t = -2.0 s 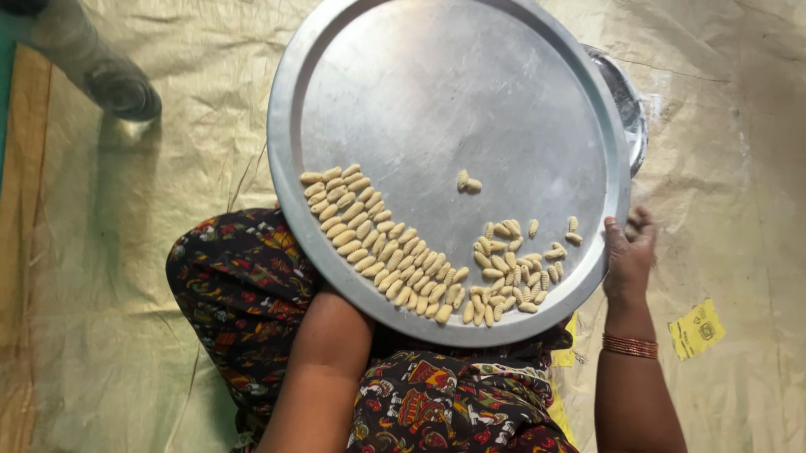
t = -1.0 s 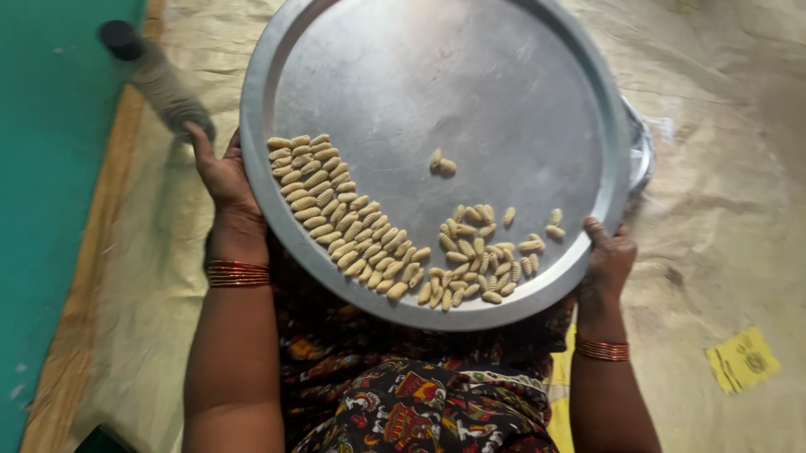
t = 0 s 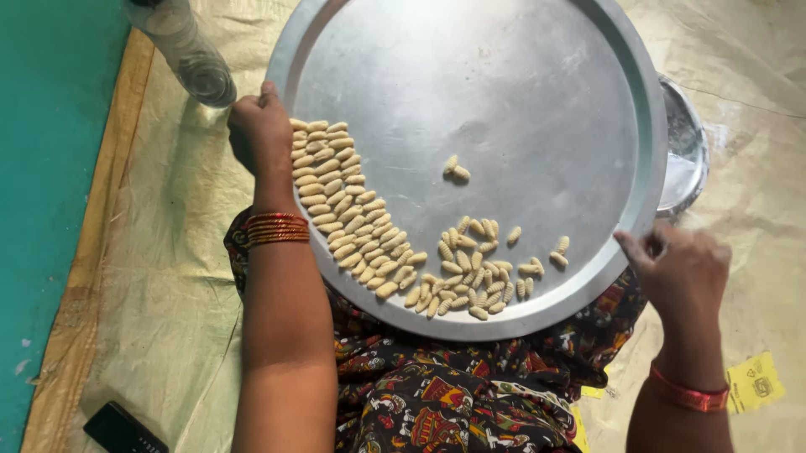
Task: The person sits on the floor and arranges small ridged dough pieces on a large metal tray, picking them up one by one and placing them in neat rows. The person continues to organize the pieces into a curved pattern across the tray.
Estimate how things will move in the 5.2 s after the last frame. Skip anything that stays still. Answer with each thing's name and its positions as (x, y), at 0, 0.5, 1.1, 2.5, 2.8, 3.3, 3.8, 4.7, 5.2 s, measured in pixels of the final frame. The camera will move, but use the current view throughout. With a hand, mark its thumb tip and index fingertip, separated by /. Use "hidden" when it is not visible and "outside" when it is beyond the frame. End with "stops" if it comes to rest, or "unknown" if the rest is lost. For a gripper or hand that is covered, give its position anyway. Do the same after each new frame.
large round metal tray: (466, 138) (462, 128) (444, 125) (438, 130) (447, 119) (459, 115) stops
small ridged dough piece: hidden hidden hidden (411, 183) (372, 102) (315, 63) (312, 59) hidden hidden
left hand: (268, 78)/(277, 110) (282, 44)/(277, 85) (276, 50)/(275, 88) (285, 54)/(269, 75) (300, 59)/(270, 53) (311, 54)/(301, 57) (310, 62)/(307, 61) (307, 65)/(305, 74) (292, 55)/(281, 63)
right hand: (615, 240)/(648, 254) (397, 252)/(396, 247) (382, 276)/(383, 263) (418, 187)/(411, 175) (380, 103)/(372, 93) (309, 64)/(306, 52) (304, 56)/(303, 50) (343, 69)/(330, 44) (317, 82)/(311, 69)

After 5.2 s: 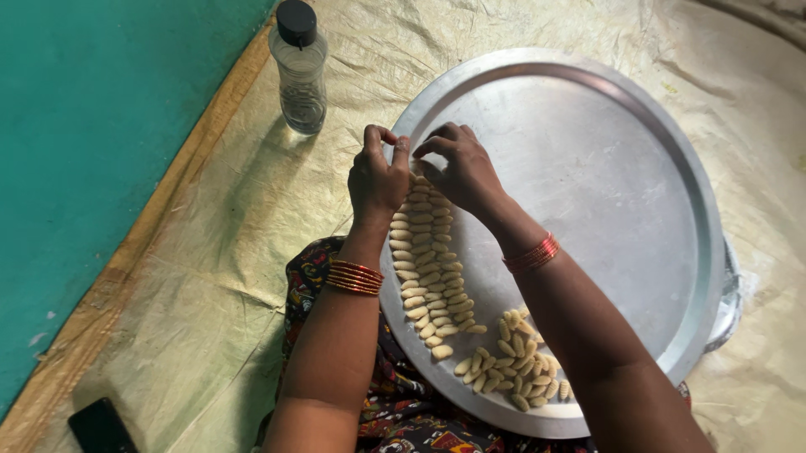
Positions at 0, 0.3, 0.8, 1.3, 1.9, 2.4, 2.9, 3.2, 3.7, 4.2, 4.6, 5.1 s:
large round metal tray: (550, 239) (540, 233) (533, 225) (531, 226) (526, 223) (520, 221) (528, 228) (531, 231) (538, 235) stops
left hand: (404, 137)/(390, 139) (408, 132)/(391, 140) (422, 133)/(399, 156) (424, 133)/(400, 159) (409, 131)/(396, 150) (409, 126)/(398, 155) (402, 129)/(396, 155) (402, 129)/(395, 158) (401, 129)/(393, 150) stops
right hand: (418, 164)/(417, 153) (445, 242)/(445, 231) (465, 347)/(461, 334) (463, 346)/(457, 334) (471, 228)/(474, 208) (439, 167)/(429, 150) (474, 365)/(461, 355) (483, 371)/(464, 359) (518, 271)/(517, 245) (521, 279)/(514, 265) (491, 353)/(486, 329) (496, 319)/(494, 308)

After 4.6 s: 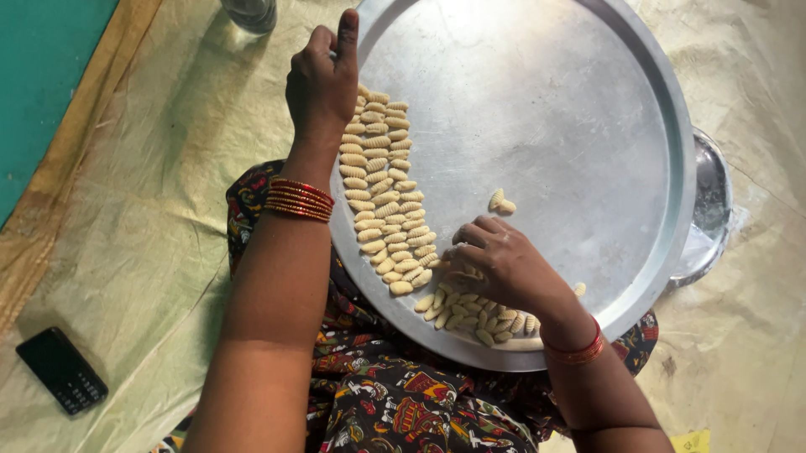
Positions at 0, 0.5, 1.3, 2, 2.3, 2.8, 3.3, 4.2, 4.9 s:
large round metal tray: (513, 164) (511, 162) (509, 170) (483, 165) (478, 164) stops
small ridged dough piece: hidden hidden hidden (585, 307) (572, 328) hidden hidden hidden hidden
small ridged dough piece: hidden hidden hidden (539, 313) (539, 313) (539, 313) (543, 310) (564, 300) (556, 302)
left hand: (351, 24)/(344, 61) (349, 25)/(339, 59) (368, 43)/(346, 55) (362, 55)/(340, 62) (358, 56)/(339, 63) (358, 57)/(337, 65) (356, 59)/(337, 64) stops
right hand: (454, 283)/(448, 259) (459, 248)/(458, 237) (554, 252)/(550, 236) (563, 319)/(569, 307) (557, 347)/(560, 334) (550, 327)/(552, 301) (547, 324)/(556, 309) (565, 306)/(570, 298) (579, 337)/(584, 319)

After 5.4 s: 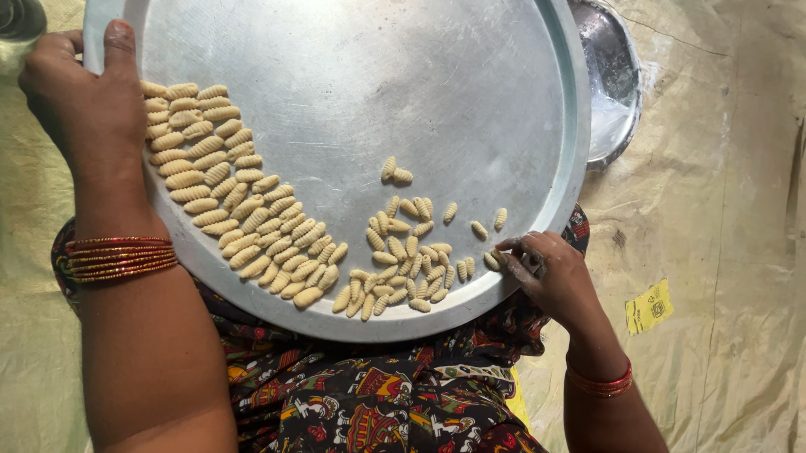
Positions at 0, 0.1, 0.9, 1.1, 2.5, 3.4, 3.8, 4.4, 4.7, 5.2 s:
small ridged dough piece: (479, 230) (479, 230) (479, 230) (479, 230) (520, 242) hidden hidden hidden hidden hidden
small ridged dough piece: (461, 269) (461, 269) (461, 269) (461, 269) (461, 269) (464, 273) (482, 270) hidden hidden hidden
right hand: (502, 260)/(503, 245) (503, 259)/(503, 242) (493, 227)/(498, 211) (503, 228)/(501, 210) (516, 248)/(517, 234) (469, 286)/(470, 270) (484, 276)/(486, 263) (470, 271)/(477, 256) (466, 274)/(471, 255) (477, 279)/(483, 271)

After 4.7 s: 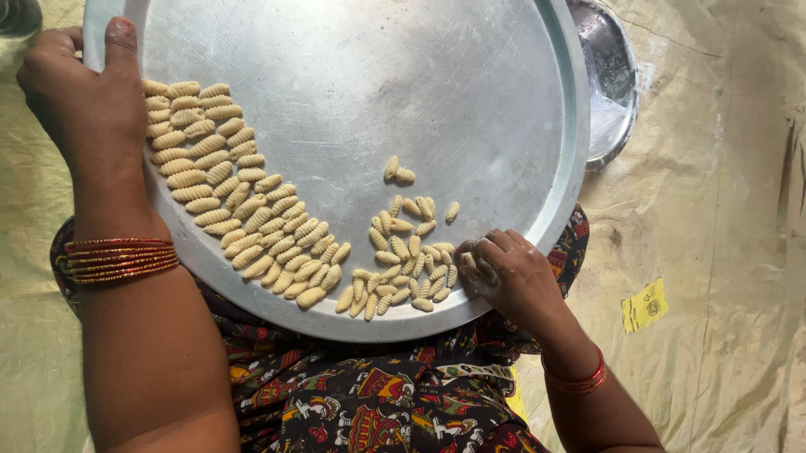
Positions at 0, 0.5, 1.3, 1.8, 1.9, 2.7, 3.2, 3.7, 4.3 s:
small ridged dough piece: (452, 210) (452, 210) (452, 210) (452, 210) (452, 210) (452, 210) (452, 210) (452, 210) (463, 244)
right hand: (464, 271)/(470, 253) (475, 277)/(481, 268) (453, 286)/(455, 267) (470, 276)/(475, 265) (458, 280)/(468, 270) (474, 282)/(484, 271) (478, 288)/(478, 262) (474, 262)/(476, 239) (469, 260)/(460, 243)

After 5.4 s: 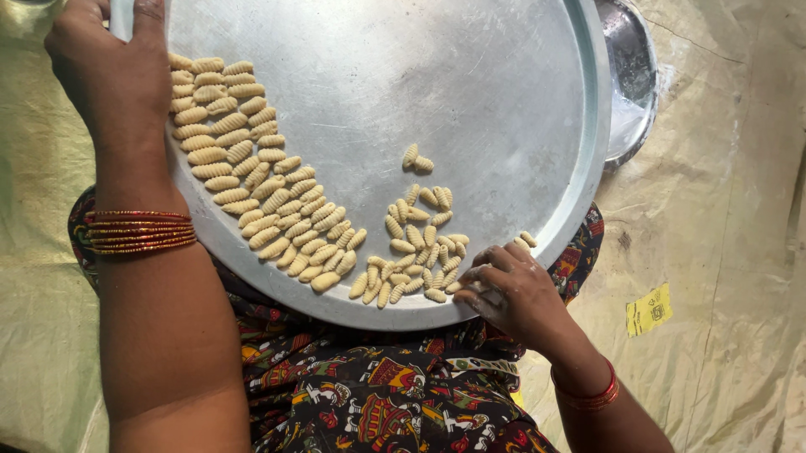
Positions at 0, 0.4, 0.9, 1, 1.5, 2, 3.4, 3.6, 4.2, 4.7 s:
right hand: (459, 299)/(470, 284) (460, 305)/(456, 289) (477, 286)/(472, 279) (477, 290)/(471, 283) (471, 297)/(468, 284) (480, 277)/(468, 270) (488, 223)/(492, 213) (477, 249)/(474, 231) (484, 238)/(488, 228) (494, 233)/(490, 218)

